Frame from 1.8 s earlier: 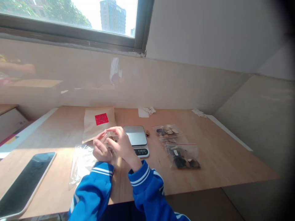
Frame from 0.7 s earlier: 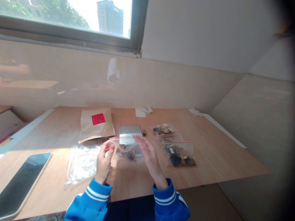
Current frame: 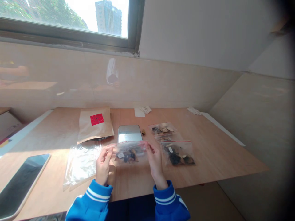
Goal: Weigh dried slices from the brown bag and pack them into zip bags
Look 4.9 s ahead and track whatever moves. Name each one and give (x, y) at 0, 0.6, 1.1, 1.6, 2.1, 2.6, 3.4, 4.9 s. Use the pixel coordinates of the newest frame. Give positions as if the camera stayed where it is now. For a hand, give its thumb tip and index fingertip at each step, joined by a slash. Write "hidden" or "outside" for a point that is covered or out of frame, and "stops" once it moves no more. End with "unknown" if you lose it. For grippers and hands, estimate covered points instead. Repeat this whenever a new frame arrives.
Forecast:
clear zip bag of dried slices: (128, 153) (128, 156) (129, 157) (129, 157) (129, 158) (129, 158) stops
left hand: (113, 149)/(115, 147) (113, 150)/(113, 148) (112, 151)/(112, 150) (112, 152)/(111, 151) (116, 152)/(115, 150) (118, 152)/(118, 149) (117, 153)/(118, 152) (123, 154)/(122, 153)
right hand: (146, 143)/(140, 143) (145, 145)/(142, 145) (148, 146)/(144, 146) (148, 147)/(144, 147) (144, 148)/(143, 147) (145, 148)/(143, 146) (142, 149)/(139, 150) (140, 150)/(139, 151)

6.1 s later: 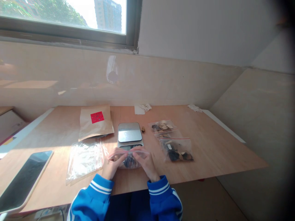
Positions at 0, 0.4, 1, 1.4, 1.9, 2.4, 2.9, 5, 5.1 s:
clear zip bag of dried slices: (129, 160) (129, 160) (128, 161) (130, 161) (156, 135) (159, 131) (150, 131) stops
brown dried slice with dark edge: (143, 129) (143, 129) (143, 129) (143, 129) (143, 129) (142, 128) (141, 128) (132, 135) (132, 135)
left hand: (126, 155)/(127, 153) (127, 154)/(128, 154) (128, 155)/(128, 154) (123, 150)/(127, 151) (98, 139)/(109, 142) (95, 132)/(93, 123) (94, 135)/(94, 128) (95, 138)/(97, 133) (95, 138)/(97, 133)
right hand: (134, 153)/(131, 152) (133, 153)/(132, 155) (130, 154)/(129, 155) (141, 146)/(133, 150) (162, 120)/(165, 118) (147, 132)/(146, 126) (143, 129)/(141, 127) unknown

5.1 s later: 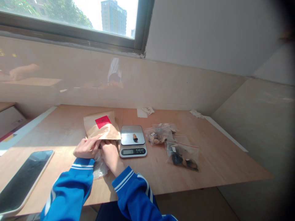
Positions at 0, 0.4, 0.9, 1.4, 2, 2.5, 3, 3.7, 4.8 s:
brown dried slice with dark edge: (135, 138) (135, 138) (135, 138) (135, 136) (135, 135) hidden hidden (140, 133) (140, 133)
handful of dried slices: hidden hidden (121, 139) (126, 136) (127, 137) (129, 138) (128, 137) stops
right hand: (103, 146)/(98, 139) (103, 147)/(99, 143) (124, 144)/(116, 141) (133, 136)/(128, 128) (137, 132)/(136, 129) (138, 135)/(131, 129) (129, 139)/(124, 136) (118, 150)/(115, 149) (130, 139)/(128, 135)

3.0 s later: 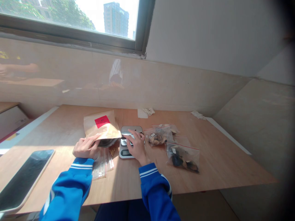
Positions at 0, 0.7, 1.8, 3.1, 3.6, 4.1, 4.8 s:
right hand: (128, 139)/(124, 137) (117, 150)/(115, 150) (130, 140)/(128, 135) (90, 145)/(91, 148) (88, 149)/(87, 149) unknown

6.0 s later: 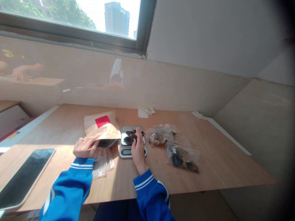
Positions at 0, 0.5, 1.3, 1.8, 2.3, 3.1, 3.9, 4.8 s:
handful of dried slices: hidden hidden hidden hidden hidden (127, 135) (135, 134) (139, 136)
right hand: (136, 141)/(136, 129) (136, 142)/(131, 136) (105, 154)/(96, 150) unknown

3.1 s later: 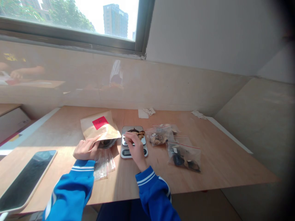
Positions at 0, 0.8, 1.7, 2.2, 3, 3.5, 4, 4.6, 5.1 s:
handful of dried slices: (128, 136) (136, 134) (139, 137) (136, 136) stops
right hand: (127, 140)/(122, 136) (144, 134)/(143, 129) (147, 141)/(142, 136) (109, 155)/(103, 147) (102, 150)/(99, 148) (144, 129)/(143, 126) (152, 127)/(146, 126) (151, 146)/(145, 141) (144, 140)/(143, 139)

